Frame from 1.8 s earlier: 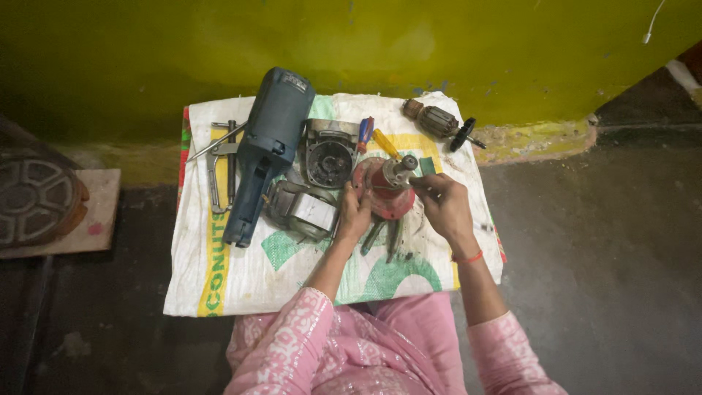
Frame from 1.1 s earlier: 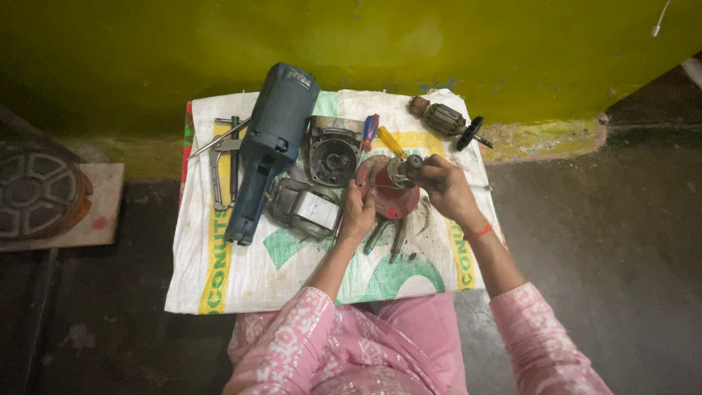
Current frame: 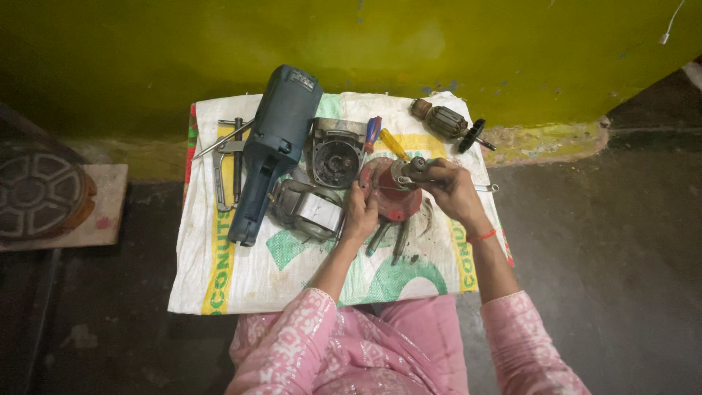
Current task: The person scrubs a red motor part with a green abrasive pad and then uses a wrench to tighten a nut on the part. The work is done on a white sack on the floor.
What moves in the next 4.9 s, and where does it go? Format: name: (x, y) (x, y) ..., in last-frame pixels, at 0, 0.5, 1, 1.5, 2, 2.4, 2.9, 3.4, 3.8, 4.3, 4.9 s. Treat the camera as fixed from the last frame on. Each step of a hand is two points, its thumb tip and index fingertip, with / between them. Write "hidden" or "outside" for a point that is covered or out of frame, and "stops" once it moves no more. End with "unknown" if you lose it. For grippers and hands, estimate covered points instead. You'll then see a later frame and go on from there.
silver ring wrench: (448, 184) (447, 175) (442, 210) (450, 228) (454, 195) (451, 185) (444, 213) (457, 219) (451, 186) (451, 182) (428, 225)
right hand: (421, 187)/(413, 174) (427, 182)/(414, 175) (422, 200)/(412, 183) (433, 195)/(430, 180) (428, 192)/(421, 181) (431, 188)/(418, 179) (419, 199)/(411, 184) (436, 193)/(433, 180) (425, 185)/(417, 177) (425, 184)/(417, 178) (410, 201)/(406, 183)

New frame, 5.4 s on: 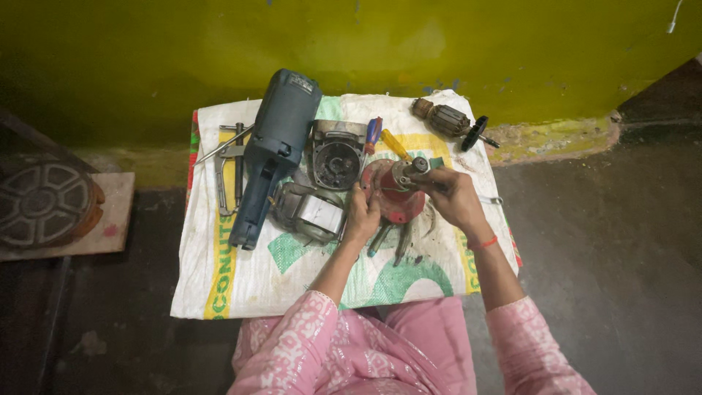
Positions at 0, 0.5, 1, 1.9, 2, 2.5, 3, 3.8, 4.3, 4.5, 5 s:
silver ring wrench: (451, 191) (452, 181) (424, 228) (449, 183) (450, 181) (451, 203) (422, 230) (468, 223) stops
left hand: (376, 197)/(359, 183) (377, 196)/(360, 181) (374, 196)/(362, 183) (380, 195)/(360, 182) (379, 194)/(360, 182) (379, 194)/(360, 182) (379, 195)/(359, 183) (373, 165)/(376, 185) (363, 183)/(375, 191) (357, 190)/(370, 178) (373, 191)/(376, 173)
right hand: (422, 188)/(414, 177) (431, 187)/(411, 178) (394, 206)/(405, 187) (425, 187)/(420, 179) (427, 187)/(417, 177) (430, 194)/(414, 183) (403, 207)/(409, 188) (454, 192)/(457, 184) stops

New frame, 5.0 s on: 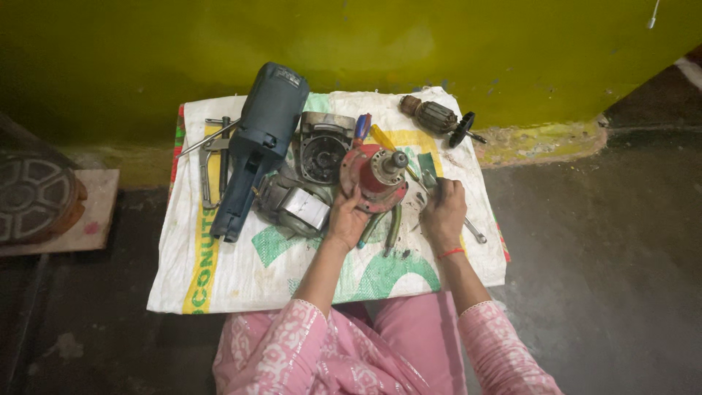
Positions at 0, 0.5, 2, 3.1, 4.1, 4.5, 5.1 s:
silver ring wrench: (451, 217) (457, 209) (430, 191) (433, 197) (408, 223) (420, 231) (441, 183)
right hand: (435, 189)/(437, 182) (435, 192)/(436, 184) (402, 182)/(408, 189) (406, 185)/(407, 188) (394, 190)/(391, 199) (403, 194)/(393, 209) (406, 182)/(417, 185)

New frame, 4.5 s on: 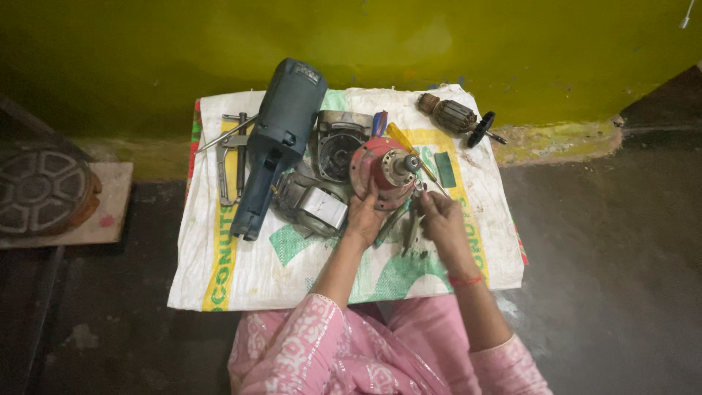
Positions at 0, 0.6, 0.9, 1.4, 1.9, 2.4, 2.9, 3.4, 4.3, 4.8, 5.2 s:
silver ring wrench: (441, 232) (463, 184) (455, 171) (450, 204) (421, 233) (458, 188) (454, 172) (413, 229) (463, 171) (454, 167) (448, 206)
right hand: (424, 194)/(413, 209) (427, 182)/(438, 185) (422, 180)/(435, 179) (422, 186)/(431, 190) (416, 191)/(416, 205) (425, 183)/(431, 185) (423, 181)/(429, 174) (411, 188)/(412, 195) (426, 181)/(438, 181) (421, 180)/(419, 170) (417, 186)/(424, 188)

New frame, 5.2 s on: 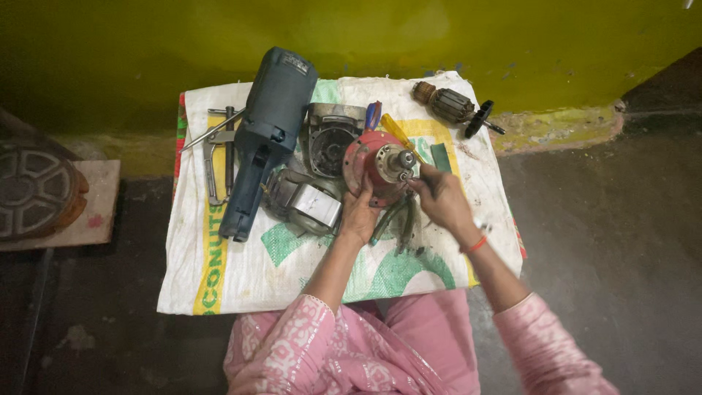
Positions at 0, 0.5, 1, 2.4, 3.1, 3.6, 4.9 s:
silver ring wrench: (444, 202) (421, 228) (453, 177) (409, 229) (455, 175) (448, 164) (413, 225)
right hand: (412, 181)/(419, 183) (412, 183)/(412, 198) (417, 177)/(427, 181) (406, 187)/(405, 200) (422, 177)/(430, 176) (414, 176)/(439, 166) (406, 194)/(409, 216)

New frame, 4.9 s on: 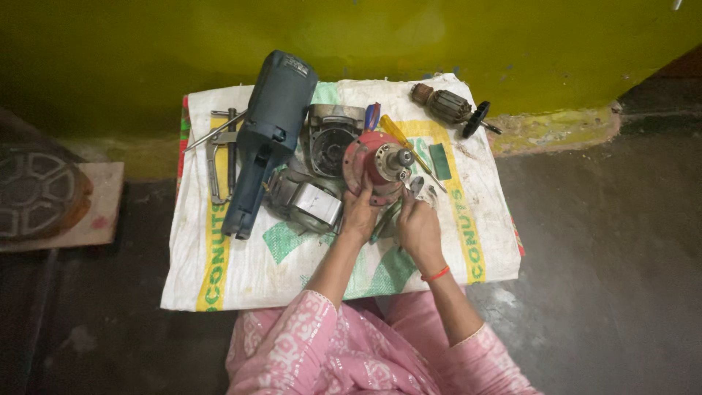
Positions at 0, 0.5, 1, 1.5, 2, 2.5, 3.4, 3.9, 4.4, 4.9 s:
silver ring wrench: (414, 224) (445, 217) (455, 169) (443, 159) (447, 185) (401, 225) (447, 178) (455, 167) (445, 151) (448, 184)
right hand: (406, 193)/(409, 215) (428, 193)/(430, 196) (430, 173)/(429, 171) (422, 171)/(422, 168) (422, 180)/(427, 185) (405, 193)/(395, 215) (418, 178)/(426, 179) (424, 172)/(433, 175) (419, 171)/(430, 162) (418, 183)/(428, 187)

